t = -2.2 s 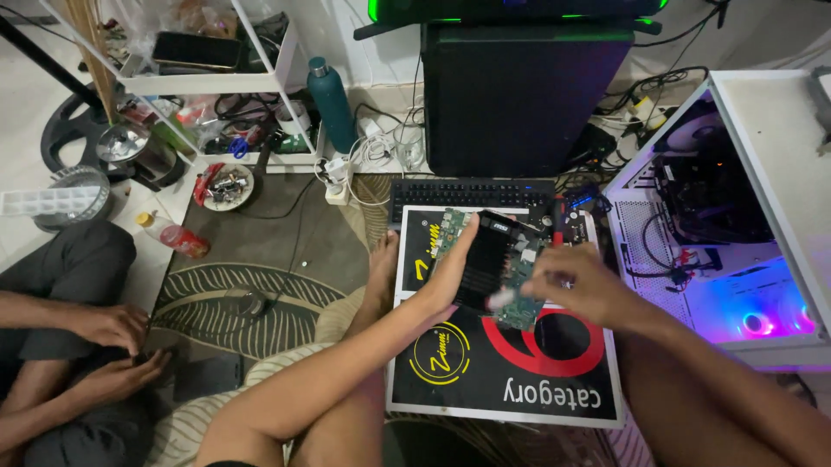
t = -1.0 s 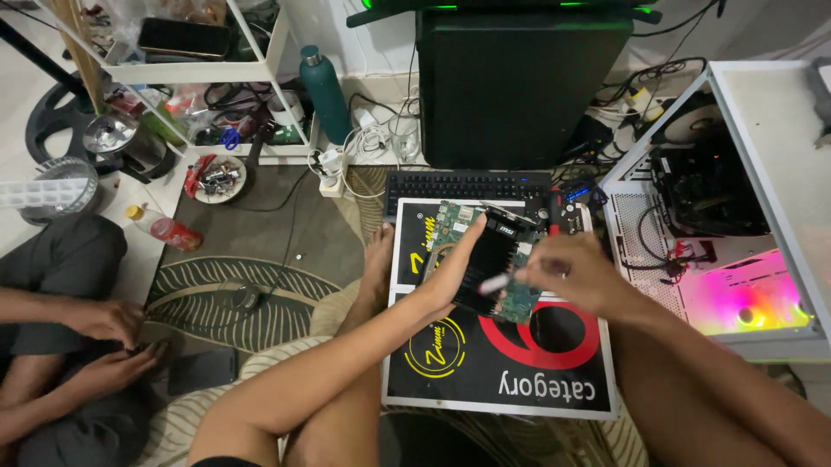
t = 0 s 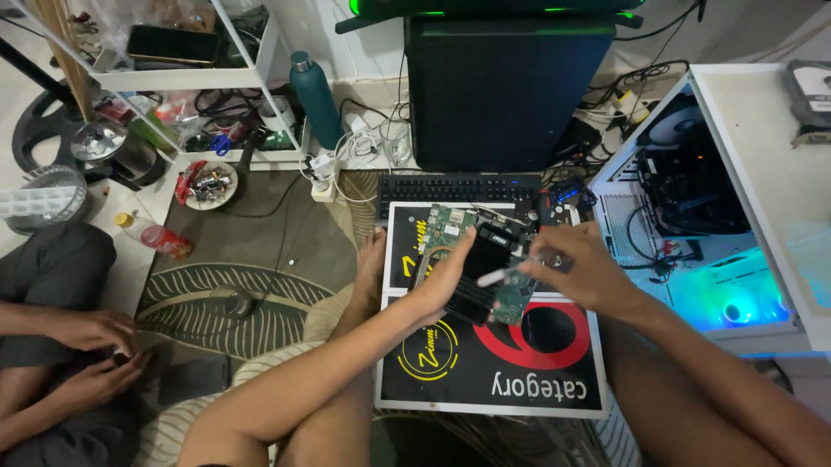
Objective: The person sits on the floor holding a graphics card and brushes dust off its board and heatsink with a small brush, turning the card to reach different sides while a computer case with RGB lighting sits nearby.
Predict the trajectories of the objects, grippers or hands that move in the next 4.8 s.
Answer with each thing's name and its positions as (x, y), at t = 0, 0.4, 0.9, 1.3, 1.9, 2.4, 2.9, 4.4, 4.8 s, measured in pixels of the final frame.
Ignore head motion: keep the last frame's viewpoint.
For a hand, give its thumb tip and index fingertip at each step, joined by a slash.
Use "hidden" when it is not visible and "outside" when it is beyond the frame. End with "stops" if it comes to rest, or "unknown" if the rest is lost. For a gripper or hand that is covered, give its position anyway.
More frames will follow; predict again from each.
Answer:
black MSI heatsink: (480, 274) (477, 272) (476, 275) (476, 275) (474, 267) (471, 259) (470, 256) (471, 267) (476, 266)
small toothbrush: (514, 271) (517, 282) (512, 284) (520, 259) (508, 272) (509, 264) (517, 219) (522, 233) (506, 279)
left hand: (478, 217)/(502, 257) (474, 223)/(492, 252) (471, 221)/(501, 255) (466, 214)/(507, 245) (461, 216)/(469, 235) (453, 208)/(483, 241) (454, 200)/(481, 247) (464, 209)/(482, 243) (478, 206)/(476, 239)
right hand: (524, 269)/(534, 265) (521, 281)/(533, 287) (522, 284)/(528, 279) (536, 261)/(530, 272) (525, 265)/(516, 285) (533, 259)/(518, 273) (533, 224)/(528, 240) (542, 238)/(532, 240) (530, 277)/(519, 280)

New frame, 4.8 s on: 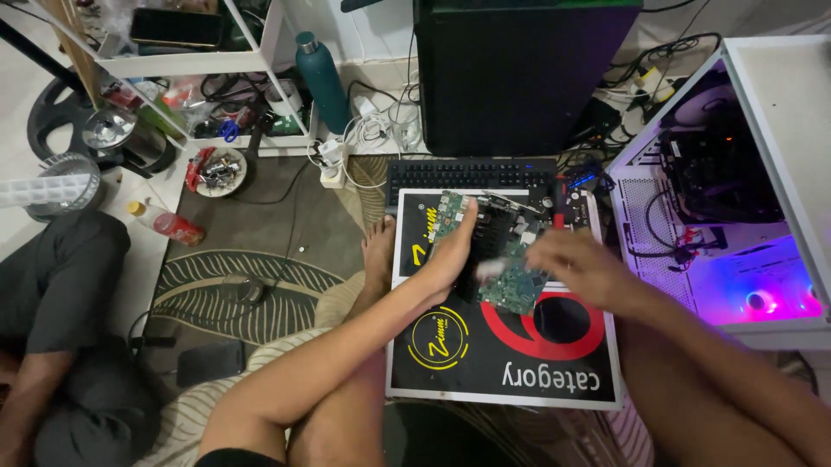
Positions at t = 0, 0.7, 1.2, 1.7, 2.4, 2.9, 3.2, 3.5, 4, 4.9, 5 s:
small toothbrush: (515, 265) (526, 232) (515, 262) (519, 254) (513, 269) (521, 257) (519, 259) (520, 247) (543, 223) (502, 293) (517, 252)
left hand: (487, 190)/(484, 224) (492, 188)/(480, 228) (492, 189)/(484, 225) (474, 191)/(479, 222) (483, 199)/(479, 226) (481, 195)/(476, 225) (481, 194)/(475, 227) (487, 194)/(488, 224) (488, 194)/(484, 222) (474, 201)/(494, 260) (472, 201)/(494, 261)
right hand: (540, 263)/(530, 265) (551, 238)/(541, 247) (540, 259)/(528, 267) (542, 252)/(537, 258) (532, 256)/(531, 258) (546, 249)/(540, 258) (541, 253)/(533, 256) (543, 247)/(538, 251) (569, 221)/(566, 224) (522, 287)/(515, 283) (539, 248)/(535, 251)

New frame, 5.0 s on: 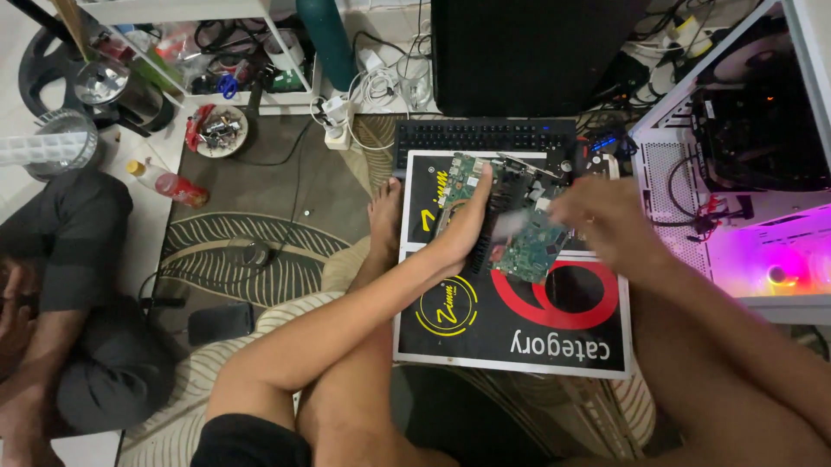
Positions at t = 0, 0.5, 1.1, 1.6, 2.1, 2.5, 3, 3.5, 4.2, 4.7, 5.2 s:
black MSI heatsink: (497, 222) (498, 232) (500, 229) (498, 228) (497, 237) (502, 251) (506, 252) (520, 254) (559, 177) (486, 205) (490, 211)
small toothbrush: (534, 217) (518, 267) (519, 259) (551, 197) (559, 228) (553, 238) (565, 190) (543, 228) (621, 214) (541, 208) (542, 199)
left hand: (488, 161)/(508, 226) (496, 157)/(512, 197) (509, 147)/(510, 184) (501, 169)/(515, 213) (514, 170)/(504, 198) (511, 222)/(522, 211) (531, 201)/(517, 213) (527, 223)/(529, 225) (519, 182)/(539, 169) (462, 150)/(515, 180) (483, 148)/(519, 199)
right hand: (557, 213)/(553, 216) (533, 260)/(533, 257) (546, 238)/(539, 237) (579, 198)/(572, 202) (571, 211)/(565, 227) (561, 223)/(566, 238) (580, 187)/(583, 204) (543, 269)/(536, 213) (570, 204)/(593, 170) (565, 207)/(547, 211) (564, 208)/(559, 220)

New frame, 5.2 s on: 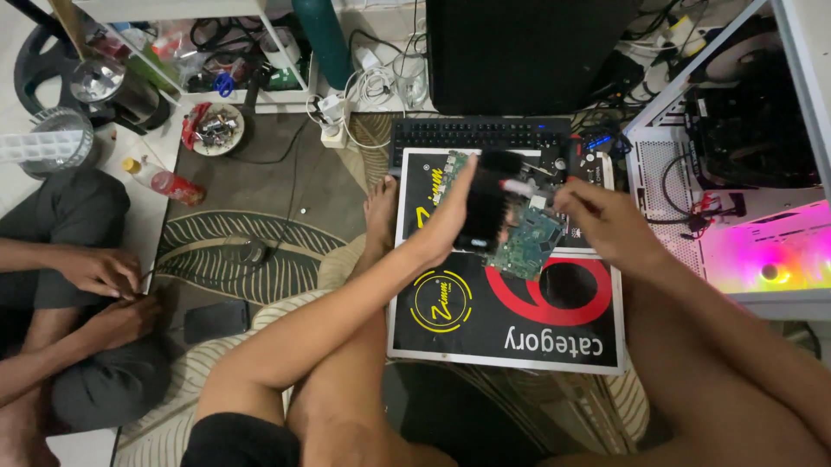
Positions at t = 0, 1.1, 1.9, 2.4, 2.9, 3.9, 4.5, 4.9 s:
small toothbrush: (539, 192) (561, 162) (560, 162) (523, 243) (523, 230) (541, 183) (544, 185) (513, 257)
left hand: (480, 140)/(515, 191) (473, 131)/(482, 149) (500, 162)/(510, 177) (494, 136)/(506, 166) (487, 146)/(509, 184) (490, 157)/(514, 202) (502, 156)/(520, 192) (503, 162)/(511, 194)
right hand: (560, 200)/(556, 213) (578, 174)/(569, 192) (574, 185)/(560, 184) (551, 236)/(547, 241) (558, 224)/(545, 240) (570, 201)/(559, 194) (570, 194)/(561, 206) (544, 251)/(536, 253)

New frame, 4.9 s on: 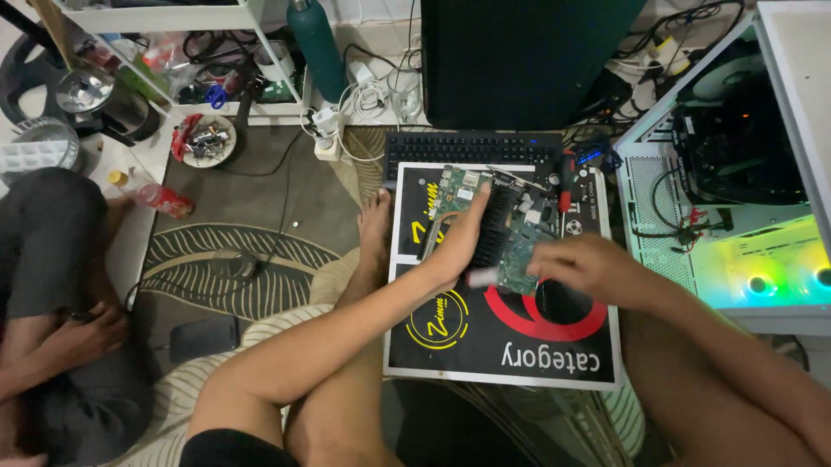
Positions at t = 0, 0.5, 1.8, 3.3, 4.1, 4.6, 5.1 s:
black MSI heatsink: (491, 232) (492, 232) (501, 228) (499, 217) (511, 223) (509, 220) (511, 216)
small toothbrush: (509, 274) (514, 252) (551, 198) (531, 251) (530, 252) (542, 228) (539, 231)
left hand: (501, 181)/(507, 212) (493, 178)/(505, 200) (477, 169)/(525, 199) (487, 159)/(528, 196) (493, 165)/(533, 206) (501, 169)/(534, 203) (544, 220)/(531, 181)
right hand: (541, 269)/(532, 270) (554, 253)/(535, 248) (580, 201)/(579, 220) (554, 239)/(557, 252) (548, 247)/(557, 250) (564, 221)/(566, 233) (561, 224)/(566, 230)

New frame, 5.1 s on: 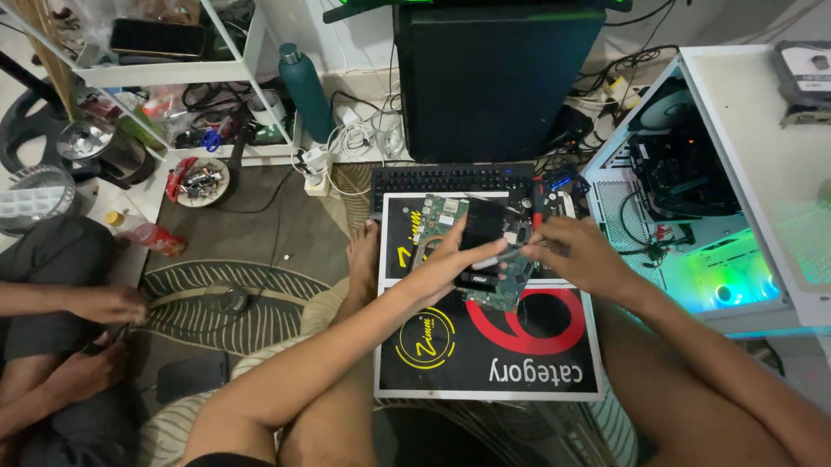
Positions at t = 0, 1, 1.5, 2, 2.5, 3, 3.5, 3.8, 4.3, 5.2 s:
black MSI heatsink: (482, 243) (479, 242) (479, 245) (480, 243) (472, 249) (471, 247) (468, 254) (471, 247) (471, 254) (478, 255)
small toothbrush: (508, 256) (533, 243) (534, 246) (535, 244) (512, 260) (495, 266) (496, 268) (498, 265) (509, 248) (496, 266)
left hand: (509, 244)/(498, 211) (498, 260)/(492, 222) (505, 259)/(489, 228) (504, 257)/(492, 227) (494, 265)/(483, 227) (467, 211)/(477, 213) (471, 206)/(484, 228) (467, 203)/(489, 237) (466, 202)/(494, 240) (475, 216)/(490, 234)
right hand: (527, 248)/(532, 253) (625, 442)/outside (532, 405)/(555, 466) (543, 450)/(542, 466) (504, 229)/(513, 231) (509, 261)/(508, 264) (505, 265)/(517, 277) (501, 261)/(516, 270) (508, 253)/(522, 252) (499, 267)/(517, 265)

